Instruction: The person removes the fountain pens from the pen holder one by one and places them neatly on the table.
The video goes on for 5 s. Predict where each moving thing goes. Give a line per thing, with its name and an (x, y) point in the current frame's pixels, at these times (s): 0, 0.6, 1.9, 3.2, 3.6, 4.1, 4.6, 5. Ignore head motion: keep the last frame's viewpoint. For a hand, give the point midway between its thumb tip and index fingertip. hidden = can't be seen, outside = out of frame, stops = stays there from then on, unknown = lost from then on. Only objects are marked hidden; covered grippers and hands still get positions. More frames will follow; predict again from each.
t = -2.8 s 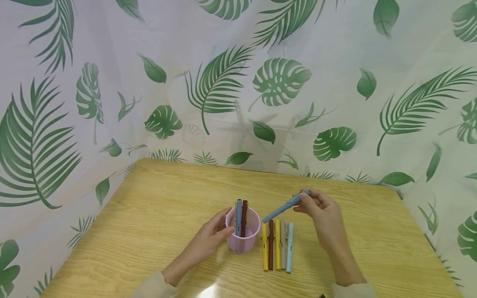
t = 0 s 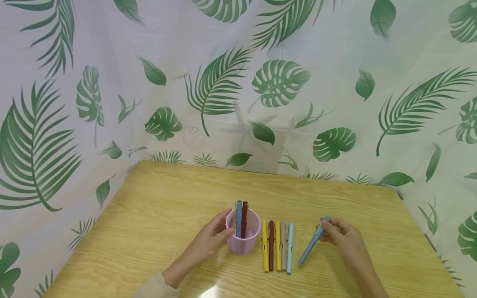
blue fountain pen: (314, 241) (307, 246) (301, 252) (299, 253) (299, 244) stops
right hand: (321, 215) (316, 218) (307, 220) (295, 212) (279, 204) (263, 201) (252, 202) (250, 203)

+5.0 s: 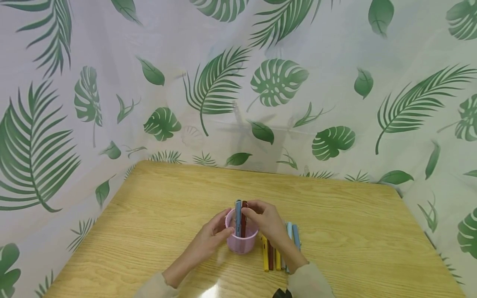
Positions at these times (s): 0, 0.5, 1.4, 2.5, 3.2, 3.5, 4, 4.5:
dark red fountain pen: (244, 220) (249, 220) (257, 218) (278, 208) (305, 212) (314, 216) (326, 224) (329, 235)
right hand: (250, 203) (257, 202) (272, 199) (297, 195) (319, 197) (327, 201) (337, 205) (337, 211)

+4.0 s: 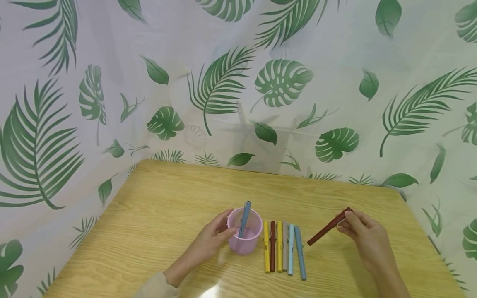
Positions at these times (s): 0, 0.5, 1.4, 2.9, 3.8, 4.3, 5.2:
dark red fountain pen: (329, 227) (330, 239) (319, 252) (312, 256) (308, 251) stops
right hand: (340, 208) (340, 213) (325, 222) (314, 224) (314, 223) (302, 212) (268, 200)

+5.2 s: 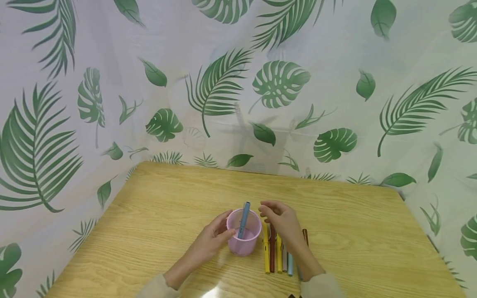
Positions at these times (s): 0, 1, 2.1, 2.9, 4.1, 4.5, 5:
blue fountain pen: (244, 220) (243, 221) (255, 217) (267, 213) (314, 215) (330, 224) (340, 231)
right hand: (266, 201) (250, 204) (268, 200) (283, 197) (322, 196) (335, 200) (342, 205)

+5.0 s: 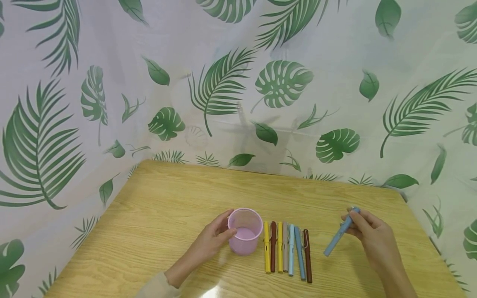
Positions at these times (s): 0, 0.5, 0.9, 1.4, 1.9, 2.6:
blue fountain pen: (341, 232) (339, 237) (334, 243) (326, 252) (322, 255) (318, 257)
right hand: (344, 206) (340, 212) (334, 218) (327, 222) (323, 224) (321, 227)

